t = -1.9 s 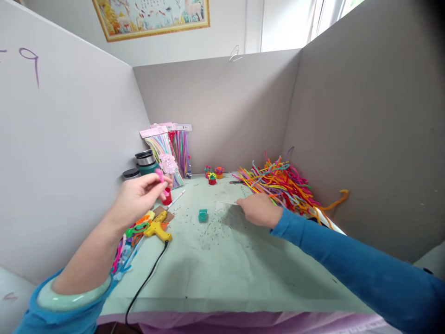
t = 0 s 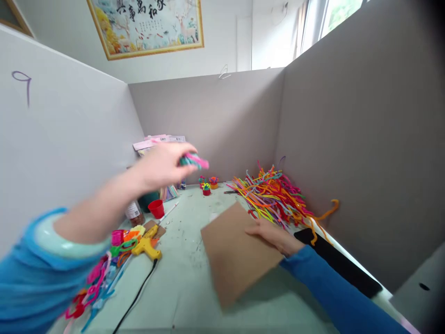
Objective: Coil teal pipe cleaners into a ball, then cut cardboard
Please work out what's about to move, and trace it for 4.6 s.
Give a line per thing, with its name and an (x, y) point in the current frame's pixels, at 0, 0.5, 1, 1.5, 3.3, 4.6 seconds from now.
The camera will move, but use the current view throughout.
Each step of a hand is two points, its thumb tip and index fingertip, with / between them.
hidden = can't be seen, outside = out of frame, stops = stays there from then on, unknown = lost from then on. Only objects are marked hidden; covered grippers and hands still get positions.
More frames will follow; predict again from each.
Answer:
teal pipe cleaner ball: (186, 161) (205, 199) (205, 195) stops
pink pipe cleaner: (197, 161) (199, 184) (182, 182) stops
brown cardboard sheet: hidden (222, 260) (229, 262) (223, 256) (202, 206) (208, 207)
red and yellow scissors: hidden (254, 215) (254, 215) (254, 215) hidden (242, 232)
left hand: (195, 167)/(195, 156) (200, 204)/(208, 199) (232, 260)/(232, 234) (227, 234)/(221, 218) (181, 202)/(179, 201) (205, 212)/(201, 204)

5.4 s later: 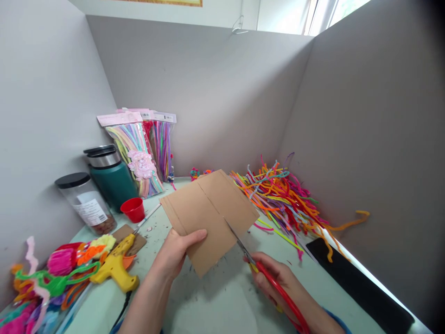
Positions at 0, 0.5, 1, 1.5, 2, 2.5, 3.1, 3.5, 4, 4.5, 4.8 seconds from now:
brown cardboard sheet: (207, 218) (211, 217) (221, 219) (230, 225) (230, 227) (228, 228) (233, 240) (230, 241) (227, 244) stops
red and yellow scissors: (260, 266) (259, 267) (257, 263) (259, 257) (258, 257) (260, 260) (266, 279) (268, 279) (264, 266) (266, 275) (264, 274)
left hand: (206, 230)/(197, 211) (207, 232)/(200, 212) (212, 236)/(205, 214) (217, 243)/(215, 225) (219, 243)/(217, 226) (215, 239)/(217, 228) (220, 248)/(226, 235) (223, 252)/(227, 237) (224, 253)/(228, 237) (223, 251)/(227, 234) (223, 250)/(227, 232)
right hand: (254, 271)/(246, 263) (254, 276)/(246, 263) (251, 270)/(250, 269) (252, 262)/(245, 258) (248, 260)/(247, 259) (259, 264)/(249, 271) (247, 264)/(239, 268) (250, 262)/(238, 253) (247, 260)/(239, 251) (249, 275)/(241, 261) (255, 278)/(243, 264)

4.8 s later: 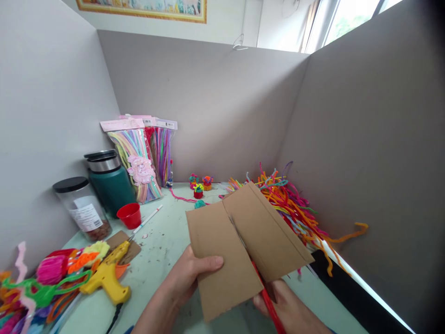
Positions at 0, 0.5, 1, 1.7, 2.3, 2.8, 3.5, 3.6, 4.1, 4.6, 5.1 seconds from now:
brown cardboard sheet: (226, 255) (226, 258) (225, 260) (228, 265) (208, 247) (220, 261) (189, 244) (202, 250) (197, 262) (200, 266) (201, 267)
brown cardboard piece: hidden hidden hidden hidden hidden (248, 253) (296, 239) (285, 245) (280, 286) (324, 311) (296, 260)
red and yellow scissors: (263, 288) (267, 301) (263, 285) (260, 273) (256, 275) (265, 273) stops
left hand: (222, 261)/(226, 242) (222, 268)/(227, 248) (222, 271)/(228, 250) (226, 280)/(234, 256) (208, 248)/(212, 232) (218, 279)/(229, 254) (195, 227)/(200, 234) (200, 229)/(202, 234) (200, 243)/(190, 241) (203, 246)/(192, 240) (201, 246)/(192, 238)
right hand: (254, 292)/(242, 276) (253, 279)/(240, 273) (255, 278)/(243, 260) (258, 272)/(252, 253) (258, 278)/(252, 253) (257, 248)/(241, 242) (295, 234)/(285, 236) (293, 236)/(285, 240) (289, 272)/(285, 275) (330, 292)/(333, 303) (302, 250)/(311, 252)

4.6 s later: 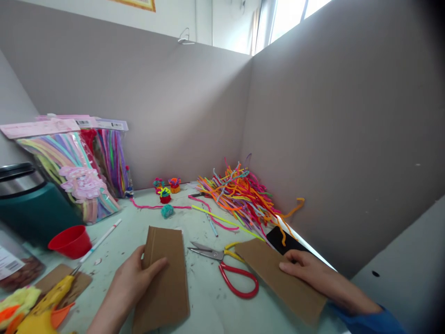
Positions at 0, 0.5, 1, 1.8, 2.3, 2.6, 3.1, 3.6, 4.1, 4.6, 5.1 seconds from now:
brown cardboard sheet: (164, 277) (167, 277) (164, 278) (171, 257) (171, 257) (171, 257) (171, 257) (171, 257) (171, 257) (169, 280) (171, 279)
brown cardboard piece: (280, 278) (259, 241) (256, 248) (256, 248) (271, 241) (288, 256) (294, 275) (294, 255) (297, 253) stops
red and yellow scissors: (228, 263) (228, 263) (228, 263) (228, 263) (228, 263) (228, 263) (228, 263) (228, 263) (232, 254) (229, 235) (232, 231)
light blue pencil: (212, 225) (212, 225) (212, 225) (212, 225) (212, 225) (212, 225) (212, 225) (212, 225) (212, 225) (212, 219) (211, 213)
left hand: (166, 255)/(156, 251) (165, 256)/(157, 249) (161, 255)/(149, 246) (250, 263)/(254, 260) (277, 265)/(280, 259) (326, 300)/(321, 289) (325, 321)/(321, 311) (321, 300)/(316, 286) (249, 273)/(248, 270) (171, 282)/(157, 249) (163, 260)/(154, 243)
right hand: (281, 261)/(284, 270) (262, 231)/(269, 231) (284, 272)/(278, 245) (334, 273)/(329, 268) (322, 287)/(314, 280) (346, 284)/(338, 278) (288, 236)/(282, 233) (281, 215)/(274, 211) (259, 249)/(255, 250) (234, 239)/(234, 236) (187, 256)/(185, 248)

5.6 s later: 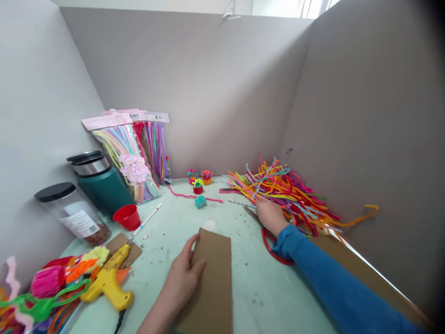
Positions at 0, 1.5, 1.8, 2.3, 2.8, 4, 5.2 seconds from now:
brown cardboard sheet: (210, 281) (237, 287) (230, 265) (226, 253) (221, 264) (222, 259) (222, 259)
light blue pencil: (243, 205) (249, 214) (249, 214) (250, 217) (225, 227) (232, 224) (228, 230)
left hand: (204, 257)/(199, 236) (233, 316)/(233, 249) (238, 282)/(221, 240) (234, 282)/(217, 242) (214, 288)/(214, 274) (219, 280)/(216, 267) (219, 282)/(215, 270)
right hand: (263, 210)/(259, 211) (263, 206)/(254, 210) (263, 207)/(255, 210) (259, 208)/(256, 211) (220, 220)/(216, 225) (212, 228)/(216, 235) (209, 236)/(212, 245)

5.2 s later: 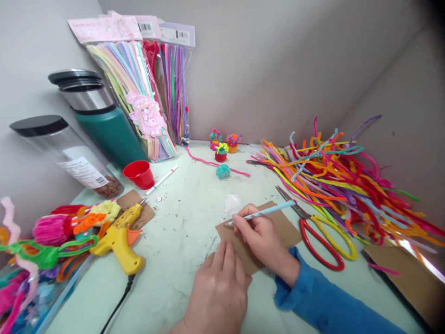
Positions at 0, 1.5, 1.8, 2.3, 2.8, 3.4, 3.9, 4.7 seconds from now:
right hand: (237, 216)/(238, 227) (235, 221)/(235, 232) (233, 223)/(235, 234) (235, 223)/(240, 235) (239, 222)/(245, 234) (244, 217)/(249, 230) (242, 217)/(247, 229) (236, 220)/(237, 229)

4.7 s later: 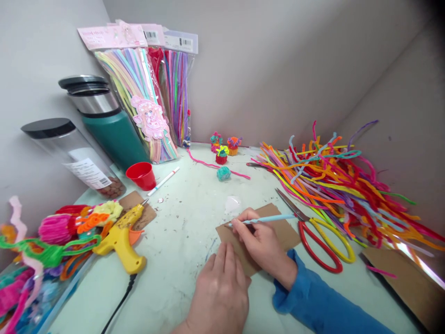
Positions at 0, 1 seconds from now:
light blue pencil: (261, 220) (279, 184)
right hand: (236, 222)/(237, 230) (301, 173)/(288, 158)

